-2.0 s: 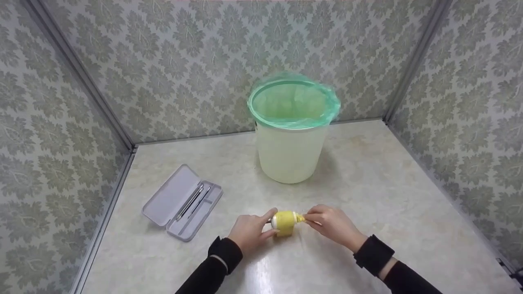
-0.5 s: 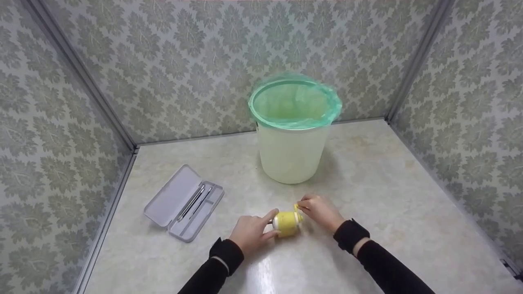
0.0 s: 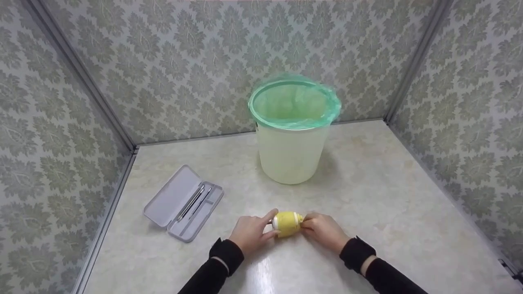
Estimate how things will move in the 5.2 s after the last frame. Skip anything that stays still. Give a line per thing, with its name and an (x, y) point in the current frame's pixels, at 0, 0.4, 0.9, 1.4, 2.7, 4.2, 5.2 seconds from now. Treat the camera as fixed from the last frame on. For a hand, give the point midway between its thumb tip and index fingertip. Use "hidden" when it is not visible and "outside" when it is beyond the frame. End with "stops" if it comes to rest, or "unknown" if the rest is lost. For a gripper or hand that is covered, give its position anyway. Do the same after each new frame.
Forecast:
right hand: (296, 227) (299, 234) (300, 227) (297, 206) (295, 226) (277, 220) (277, 220)

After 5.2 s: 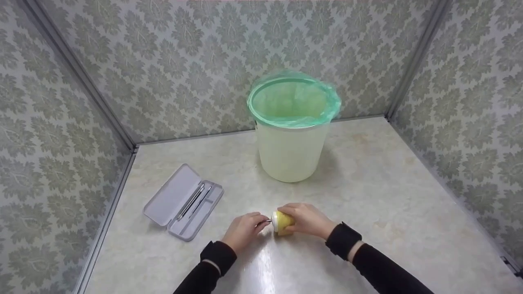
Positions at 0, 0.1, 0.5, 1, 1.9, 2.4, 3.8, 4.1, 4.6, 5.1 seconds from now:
dark red pencil: (266, 220) (266, 221) (266, 221) (266, 221) (264, 221) (264, 222) (261, 222) (256, 224) (252, 224) (247, 222)
left hand: (265, 221) (265, 221) (264, 222) (263, 222) (260, 223) (259, 223) (255, 224) (251, 226) (247, 226) (242, 224)

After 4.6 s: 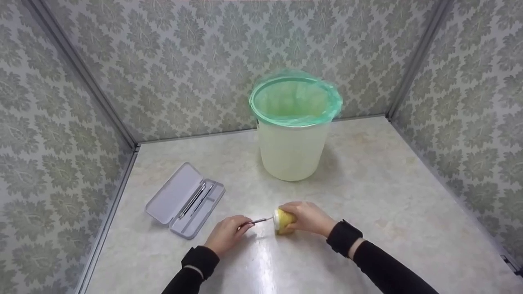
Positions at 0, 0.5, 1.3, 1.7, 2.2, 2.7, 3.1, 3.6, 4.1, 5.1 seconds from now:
dark red pencil: (254, 222) (249, 221) (254, 214) (256, 212) (258, 207) (258, 208) (263, 205) (263, 204) (257, 209) (258, 221)
left hand: (249, 224) (243, 222) (252, 215) (256, 211) (256, 209) (258, 204) (263, 202) (263, 201) (256, 204) (245, 224)
right hand: (278, 218) (278, 217) (279, 217) (279, 217) (278, 216) (276, 214) (261, 224) (255, 225) (263, 219) (271, 214)

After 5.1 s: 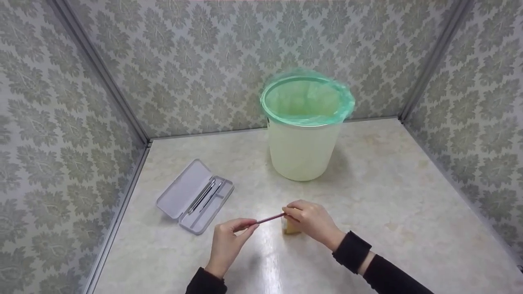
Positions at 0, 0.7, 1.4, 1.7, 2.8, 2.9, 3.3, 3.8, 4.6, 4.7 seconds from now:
dark red pencil: (266, 220) (255, 221) (241, 214) (237, 210) (219, 192) (218, 192) (203, 198) (199, 203) stops
left hand: (253, 222) (247, 221) (229, 215) (201, 215) (190, 226) stops
right hand: (279, 212) (258, 216) (245, 210) (242, 208) (227, 187) (224, 186) (211, 190) (205, 196) stops

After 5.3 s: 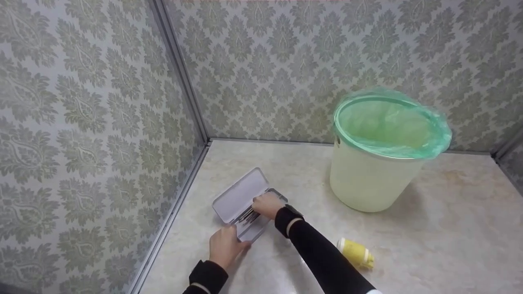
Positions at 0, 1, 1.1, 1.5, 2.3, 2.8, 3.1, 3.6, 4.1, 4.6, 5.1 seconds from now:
yellow hand-crank pencil sharpener: (355, 252) (355, 252) (355, 252) (355, 252) (355, 252) (355, 252) (355, 252) (355, 252) (355, 252) (364, 258) (363, 258)
dark red pencil: (252, 217) (251, 219) (251, 219) (250, 217) (255, 216) (262, 211) stops
right hand: (257, 205) (256, 207) (256, 207) (258, 207) (263, 207) (279, 208) (292, 209) (313, 219) (343, 236) (360, 250) (361, 254)

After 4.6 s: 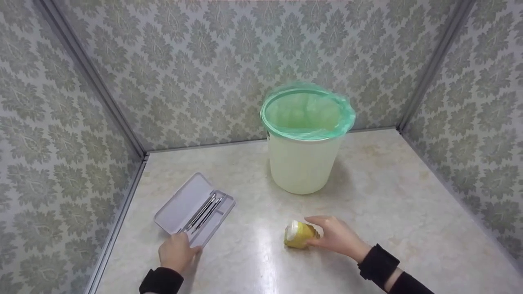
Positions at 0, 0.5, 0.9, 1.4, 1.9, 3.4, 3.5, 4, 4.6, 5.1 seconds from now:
left hand: (189, 246) (189, 246) (196, 243) (261, 227) (285, 227) (285, 231) (285, 231) (290, 228) (290, 228) (281, 222)

